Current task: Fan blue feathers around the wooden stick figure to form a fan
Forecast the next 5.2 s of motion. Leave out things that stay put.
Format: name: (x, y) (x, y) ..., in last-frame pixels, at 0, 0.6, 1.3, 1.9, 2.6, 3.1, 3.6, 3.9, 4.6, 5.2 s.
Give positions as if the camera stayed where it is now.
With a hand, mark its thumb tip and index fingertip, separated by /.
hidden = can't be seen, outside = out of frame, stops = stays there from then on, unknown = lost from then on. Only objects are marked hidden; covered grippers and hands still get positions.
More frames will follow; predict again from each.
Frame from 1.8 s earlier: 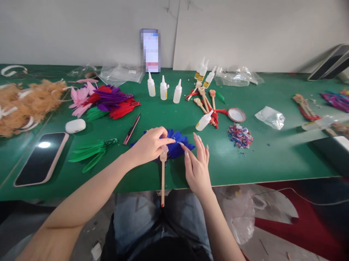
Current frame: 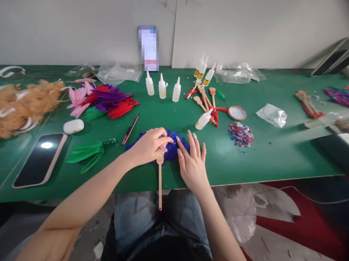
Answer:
pink tweezers: hidden hidden hidden hidden hidden hidden hidden hidden (115, 141) (88, 249)
left hand: (163, 144)/(173, 143) (163, 143)/(174, 142) (164, 145)/(173, 144) (164, 144)/(172, 144) (163, 142)/(173, 140) (164, 145)/(174, 142) (165, 145)/(174, 143) (164, 143)/(172, 142) (146, 141)/(169, 127) (111, 229)/(153, 180)

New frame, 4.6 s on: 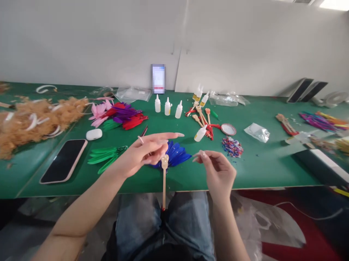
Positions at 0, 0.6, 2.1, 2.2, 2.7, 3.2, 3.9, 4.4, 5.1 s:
pink tweezers: (143, 142) (132, 201) (137, 196) (134, 196) (124, 186) (128, 190) (113, 220) (111, 229) (118, 231)
left hand: (163, 143)/(178, 135) (149, 186)/(170, 164) (141, 181)/(150, 170) (140, 180)/(148, 169) (125, 172)/(137, 165) (125, 173)/(138, 167) (112, 201)/(118, 184) (108, 213)/(115, 190) (110, 222)/(111, 197)
right hand: (201, 154)/(200, 156) (173, 152)/(174, 154) (155, 207)/(169, 215) (155, 207)/(167, 212) (163, 202)/(169, 215) (150, 201)/(151, 190) (150, 194)/(147, 200) (148, 203)/(152, 204) (153, 194)/(152, 205)

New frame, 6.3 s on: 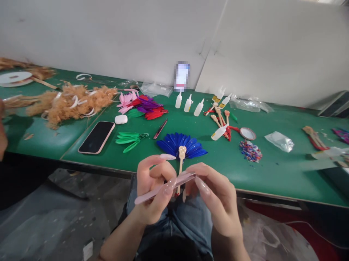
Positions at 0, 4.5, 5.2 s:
pink tweezers: (165, 188) (169, 204) (172, 204)
right hand: (196, 182)/(185, 179) (207, 192)/(197, 187) (214, 192)/(202, 187)

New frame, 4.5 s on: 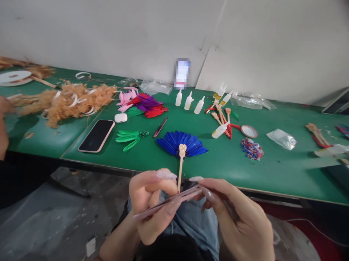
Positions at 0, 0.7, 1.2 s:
right hand: (207, 190)/(197, 185) (214, 190)/(202, 185) (213, 194)/(202, 185)

